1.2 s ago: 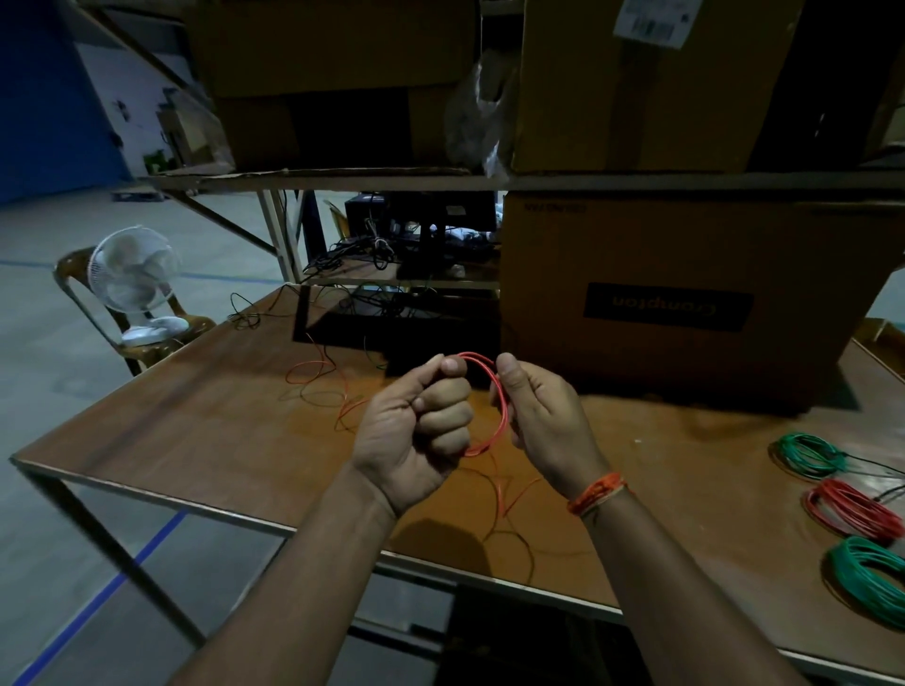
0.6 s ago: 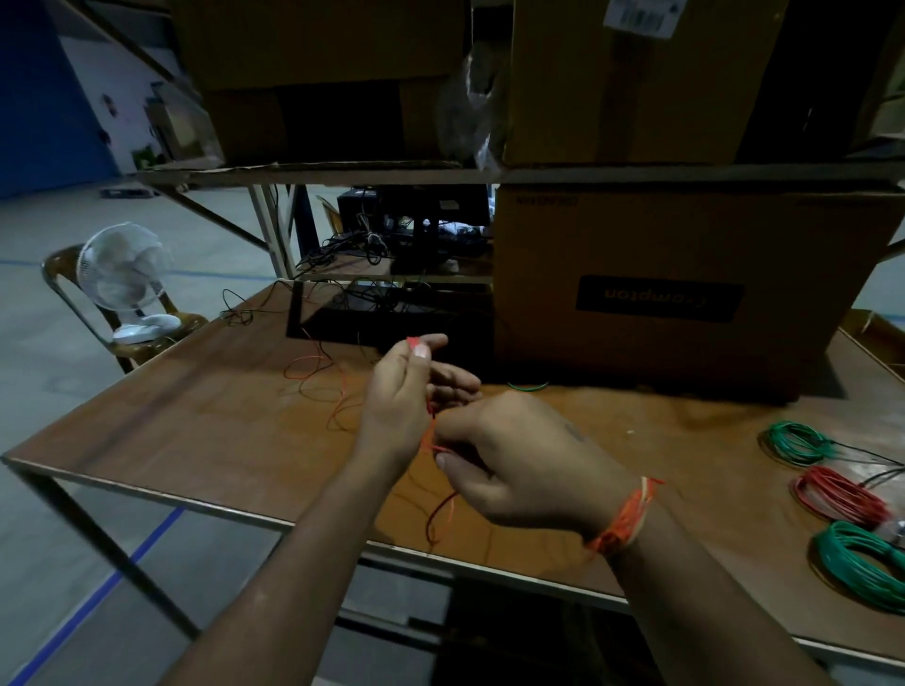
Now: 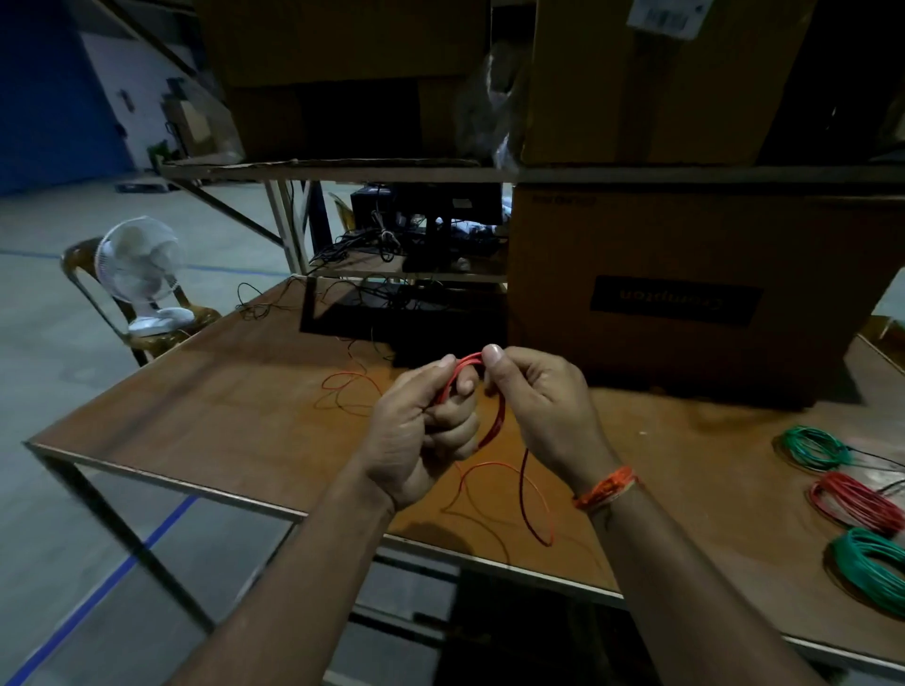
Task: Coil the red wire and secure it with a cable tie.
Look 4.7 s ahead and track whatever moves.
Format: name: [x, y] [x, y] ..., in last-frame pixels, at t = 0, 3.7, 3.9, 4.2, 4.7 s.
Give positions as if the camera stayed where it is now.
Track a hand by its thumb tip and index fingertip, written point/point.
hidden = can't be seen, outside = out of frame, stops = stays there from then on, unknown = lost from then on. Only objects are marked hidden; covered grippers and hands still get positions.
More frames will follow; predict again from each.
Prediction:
red wire: [481, 373] [389, 382] [410, 386] [434, 405] [450, 408]
right hand: [491, 345]/[489, 395] [449, 479]/[454, 496] [425, 499]/[438, 501] [440, 428]/[456, 434] [468, 389]/[451, 405]

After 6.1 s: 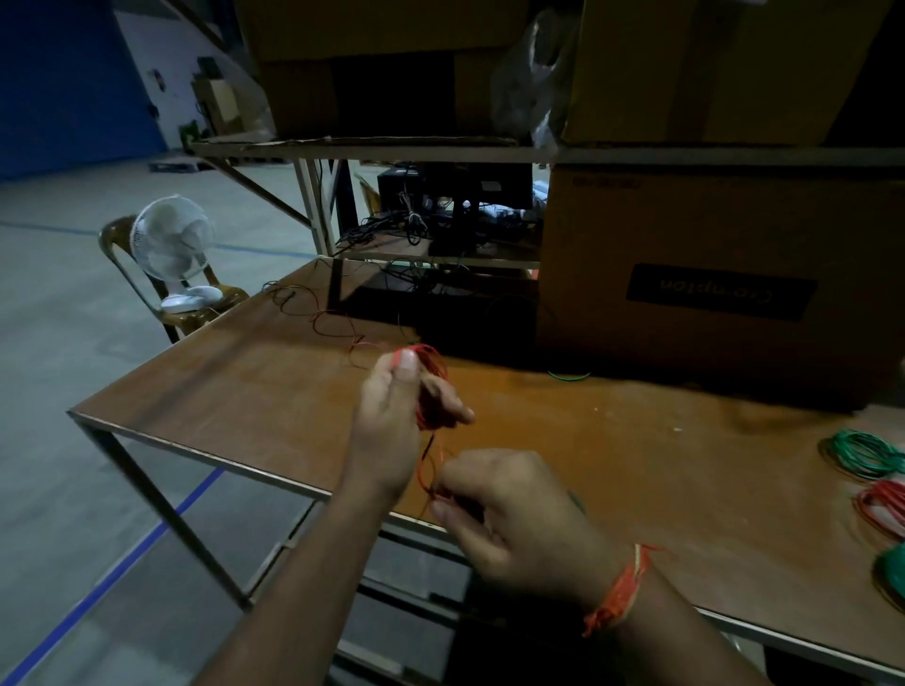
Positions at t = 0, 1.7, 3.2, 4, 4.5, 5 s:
red wire: [430, 368] [414, 365] [415, 367] [504, 442] [508, 430] [512, 443]
left hand: [412, 352]/[436, 387] [388, 348]/[410, 378] [381, 342]/[406, 369] [467, 394]/[471, 439] [462, 385]/[476, 430] [463, 392]/[476, 436]
right hand: [434, 499]/[457, 510] [437, 486]/[446, 500] [467, 507]/[465, 507] [511, 398]/[496, 407] [518, 379]/[522, 440] [522, 380]/[514, 441]

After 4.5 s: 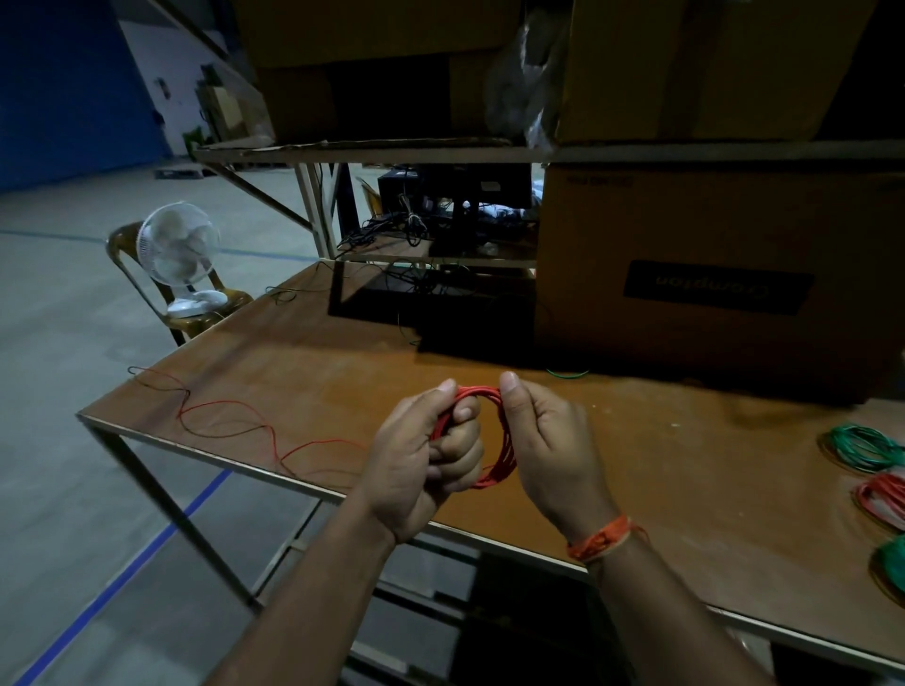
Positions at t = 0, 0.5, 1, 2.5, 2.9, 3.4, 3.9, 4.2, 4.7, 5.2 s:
red wire: [498, 424] [501, 437] [340, 432] [101, 432] [73, 435] [61, 456] [12, 551] [101, 584] [331, 656] outside
left hand: [453, 382]/[466, 425] [454, 389]/[465, 430] [284, 397]/[295, 434] [28, 418]/[54, 429] outside/[22, 433] outside/[0, 459] outside outside outside outside
right hand: [507, 375]/[512, 434] [511, 375]/[505, 436] [373, 471]/[375, 491] [150, 437]/[172, 452] [82, 495]/[105, 543] [79, 585]/[104, 630] [137, 620]/[145, 648] [265, 628]/outside [480, 675]/outside outside

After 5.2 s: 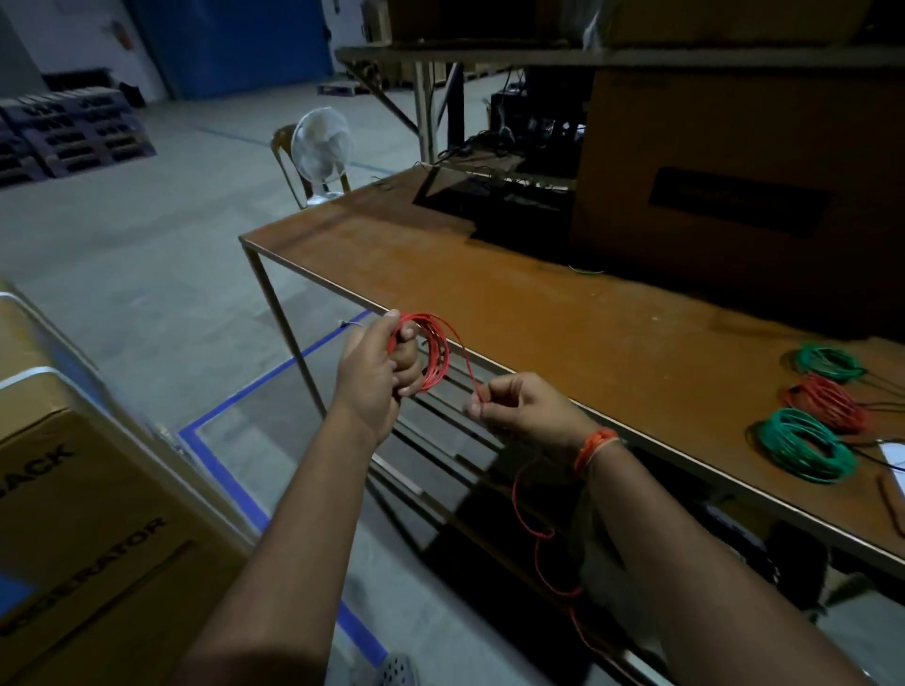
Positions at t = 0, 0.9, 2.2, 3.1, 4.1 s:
red wire: [434, 347] [442, 302] [559, 269] [539, 207] [515, 221]
left hand: [396, 312]/[408, 338] [411, 262]/[415, 289] [545, 230]/[546, 264] [518, 195]/[518, 207] [507, 211]/[510, 233]
right hand: [469, 407]/[474, 418] [471, 353]/[464, 341] [577, 251]/[562, 286] [567, 188]/[550, 232] [496, 257]/[495, 259]

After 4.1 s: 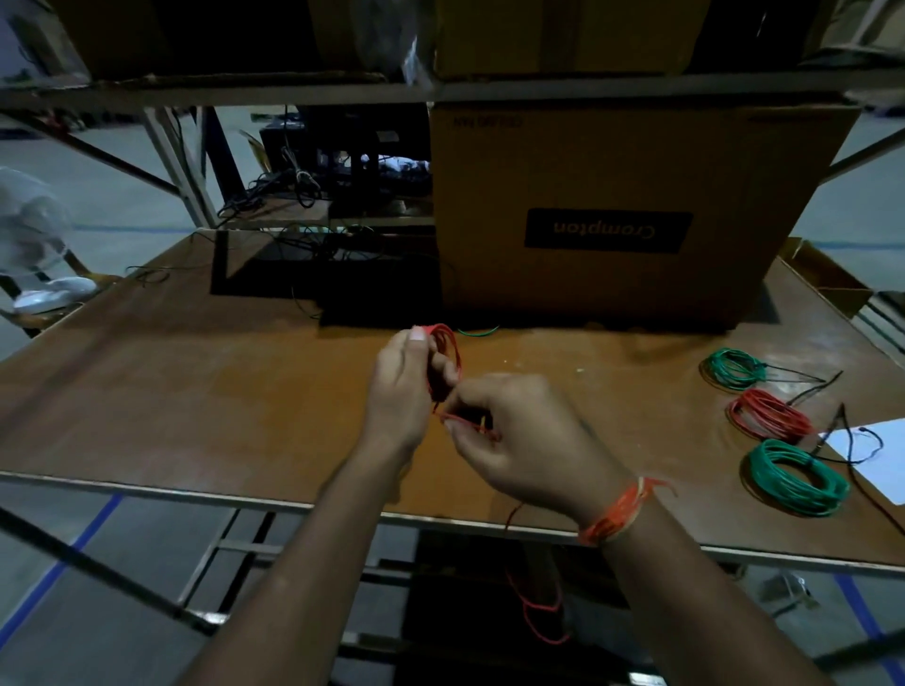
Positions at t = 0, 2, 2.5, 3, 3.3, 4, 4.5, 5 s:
red wire: [444, 348] [497, 392] [493, 396] [458, 377] [405, 350] [474, 409] [481, 382] [478, 381]
left hand: [417, 330]/[435, 361] [478, 384]/[508, 413] [468, 379]/[489, 416] [405, 358]/[416, 380] [350, 329]/[376, 349] [444, 367]/[465, 405] [457, 360]/[474, 399] [452, 363]/[474, 397]

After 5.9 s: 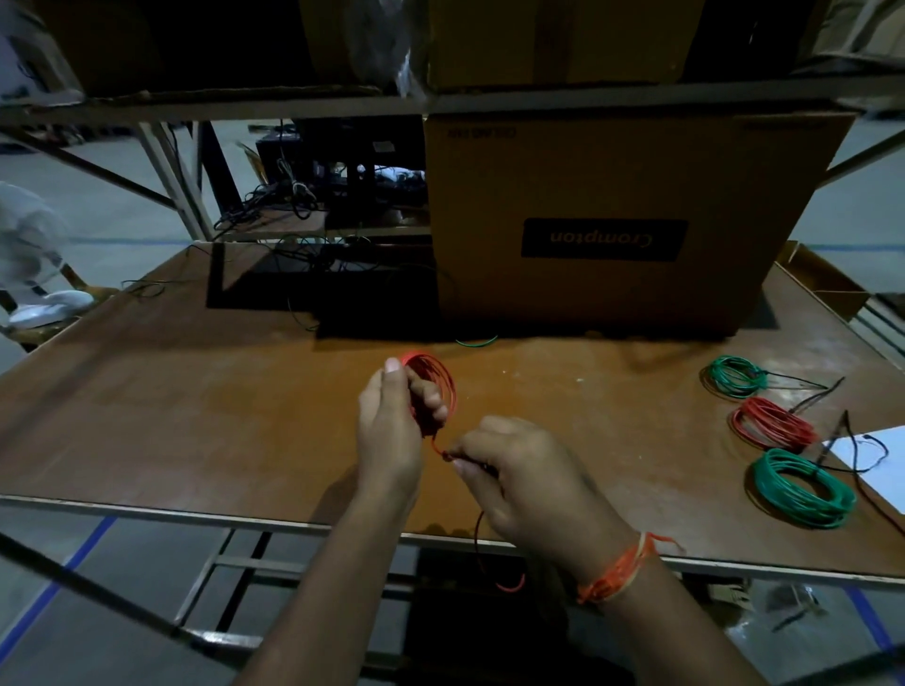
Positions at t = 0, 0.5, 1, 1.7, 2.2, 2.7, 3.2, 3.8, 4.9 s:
red wire: [436, 378] [461, 412] [493, 421] [473, 410] [478, 403] [454, 399] [421, 388] [454, 394] [502, 427]
left hand: [394, 360]/[420, 387] [440, 375]/[469, 412] [478, 382]/[486, 429] [459, 387]/[489, 426] [456, 390]/[466, 418] [397, 381]/[408, 397] [361, 369]/[378, 383] [430, 368]/[453, 415] [470, 390]/[490, 433]
right hand: [456, 459]/[448, 459] [463, 404]/[467, 401] [517, 366]/[515, 421] [510, 359]/[509, 423] [499, 362]/[498, 424] [483, 493]/[491, 477] [520, 465]/[519, 472] [468, 464]/[470, 462] [521, 383]/[501, 412]

